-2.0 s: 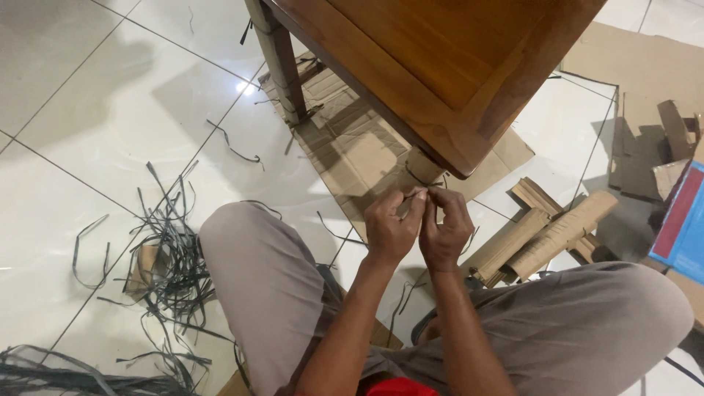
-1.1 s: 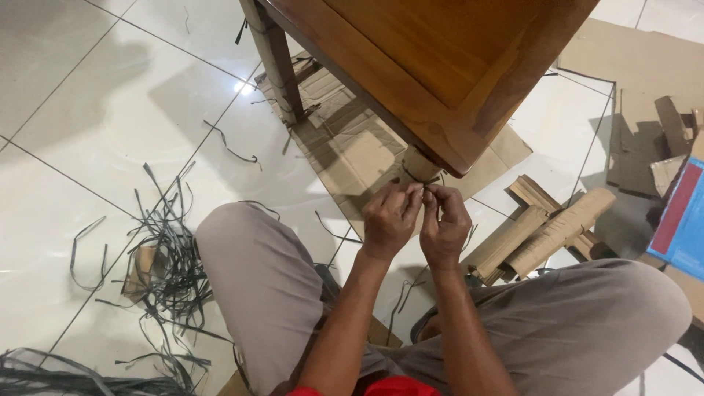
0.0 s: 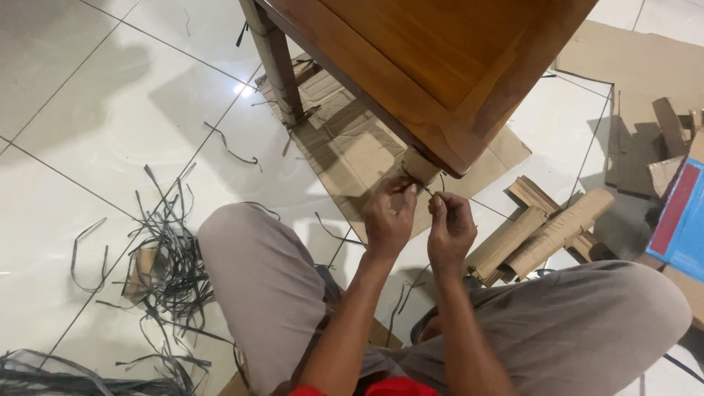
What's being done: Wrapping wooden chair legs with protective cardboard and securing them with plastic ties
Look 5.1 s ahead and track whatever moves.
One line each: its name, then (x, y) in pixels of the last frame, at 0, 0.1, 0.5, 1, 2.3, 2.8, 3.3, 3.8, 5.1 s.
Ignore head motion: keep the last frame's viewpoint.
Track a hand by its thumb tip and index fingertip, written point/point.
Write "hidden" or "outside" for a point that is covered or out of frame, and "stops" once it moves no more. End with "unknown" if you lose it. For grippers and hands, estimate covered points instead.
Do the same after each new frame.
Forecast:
black plastic tie: hidden hidden hidden hidden hidden (300, 274) (301, 275) (309, 242) (384, 221)
left hand: (413, 183)/(410, 183) (417, 191)/(419, 196) (426, 193)/(425, 194) (424, 190)/(424, 190) (334, 236)/(328, 233) (284, 260)/(274, 257) (271, 264)/(259, 262) (311, 246)/(308, 242) (384, 222)/(374, 214)
right hand: (440, 199)/(436, 197) (435, 201)/(432, 201) (430, 203)/(423, 208) (424, 209)/(419, 211) (346, 249)/(347, 256) (315, 267)/(319, 270) (312, 268)/(315, 271) (316, 234)/(312, 235) (405, 237)/(406, 241)

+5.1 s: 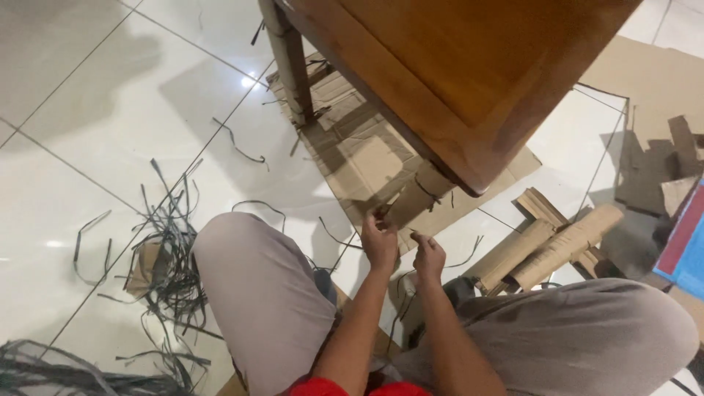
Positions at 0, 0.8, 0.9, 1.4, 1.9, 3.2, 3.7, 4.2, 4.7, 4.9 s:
black plastic tie: (394, 220) (426, 209) (426, 210) (415, 180) (407, 174) (405, 225) (402, 227) stops
left hand: (395, 221)/(384, 213) (428, 211)/(418, 180) (427, 214)/(414, 178) (418, 209)/(410, 180) (418, 171)/(414, 171) (401, 219)/(399, 219) (409, 227)/(407, 227) (400, 231)/(401, 230) (400, 233)/(400, 227) (395, 232)/(395, 227)
right hand: (415, 237)/(415, 241) (438, 190)/(438, 193) (437, 193)/(435, 196) (435, 202)/(433, 206) (434, 201)/(437, 208) (418, 225)/(417, 227) (402, 240)/(404, 240) (402, 242)/(398, 247) (401, 221)/(405, 227) (402, 221)/(402, 224)

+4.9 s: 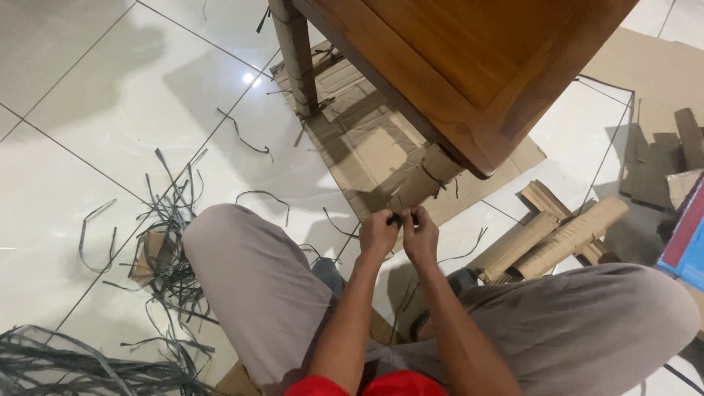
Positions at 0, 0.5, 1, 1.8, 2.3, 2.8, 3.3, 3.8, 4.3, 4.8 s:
black plastic tie: (400, 218) (403, 215) (405, 212) (405, 208) (407, 213) (407, 206) (410, 208) (411, 207) (412, 202) (407, 203)
left hand: (396, 224)/(396, 219) (400, 219)/(401, 216) (399, 207)/(397, 210) (402, 207)/(406, 207) (403, 216)/(401, 214) (399, 209)/(398, 210) (398, 205)/(396, 206) (397, 200)/(393, 198) (393, 190)/(391, 191) (389, 192)/(390, 196)
right hand: (403, 211)/(403, 215) (408, 221)/(408, 216) (409, 217)/(410, 218) (406, 216)/(409, 215) (410, 217)/(412, 215) (431, 205)/(434, 216) (436, 206)/(433, 208) (440, 195)/(445, 205) (447, 193)/(450, 202) (417, 208)/(418, 213)

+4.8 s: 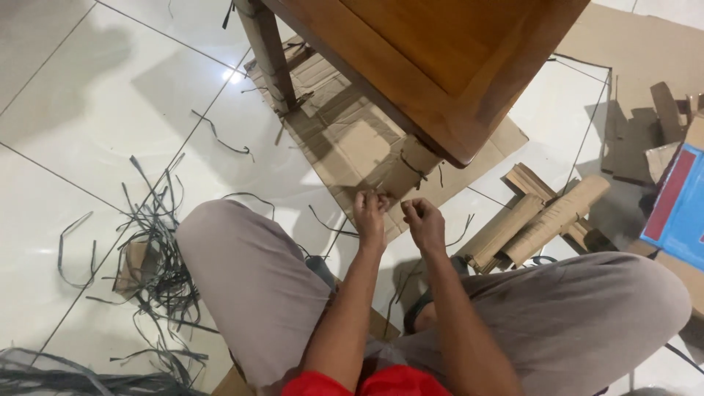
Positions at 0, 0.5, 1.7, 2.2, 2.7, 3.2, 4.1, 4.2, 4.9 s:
left hand: (374, 190)/(376, 193) (377, 200)/(382, 207) (393, 202)/(388, 205) (391, 203)/(391, 207) (389, 204)/(386, 205) (386, 207)/(385, 203) (389, 209)/(393, 201) (390, 209)/(393, 203) (385, 202)/(383, 201)

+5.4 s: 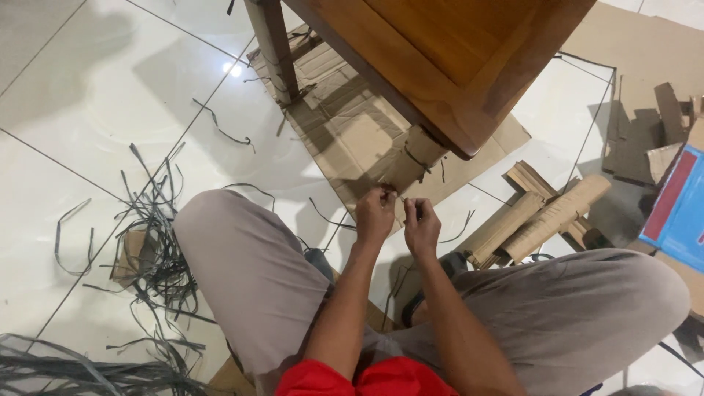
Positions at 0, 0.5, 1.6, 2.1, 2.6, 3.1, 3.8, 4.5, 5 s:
black plastic tie: hidden hidden (271, 252) (271, 252) (263, 254) (254, 248) (255, 226) (267, 232) (268, 224)
left hand: (393, 195)/(388, 196) (388, 194)/(385, 191) (358, 208)/(356, 206) (306, 229)/(295, 225) (274, 255)/(254, 251) (251, 228)/(243, 226) (262, 219)/(248, 215) (246, 226)/(235, 222) (283, 222)/(280, 211)
right hand: (410, 202)/(408, 208) (408, 211)/(395, 209) (369, 239)/(365, 238) (332, 251)/(325, 250) (312, 255)/(307, 256) (308, 240)/(302, 239) (290, 216)/(289, 225) (316, 220)/(322, 225) (290, 221)/(288, 217)

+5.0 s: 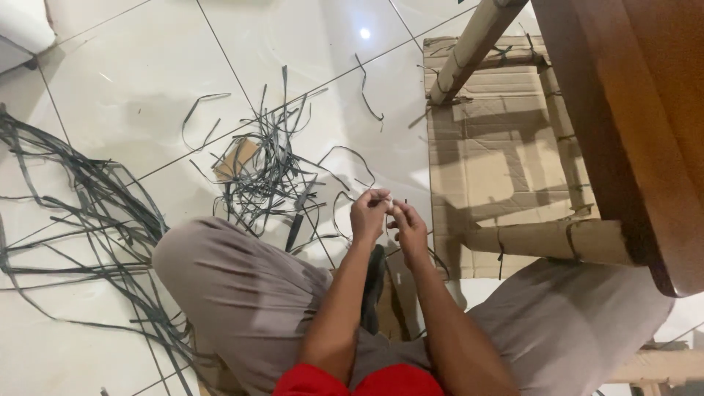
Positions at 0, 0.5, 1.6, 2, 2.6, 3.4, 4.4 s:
black plastic tie: (389, 205) (419, 233) (527, 234) (514, 225) (495, 254) (495, 271) (487, 268)
left hand: (387, 205)/(390, 194) (421, 213)/(422, 205) (533, 228)/(529, 242) (494, 223)/(483, 233) (475, 248)/(468, 236) (481, 266)/(475, 264) (466, 269)/(466, 265)
right hand: (396, 209)/(393, 203) (420, 233)/(421, 241) (514, 259)/(514, 263) (523, 258)/(522, 250) (509, 270)/(502, 271) (474, 283)/(478, 278) (484, 266)/(481, 267)

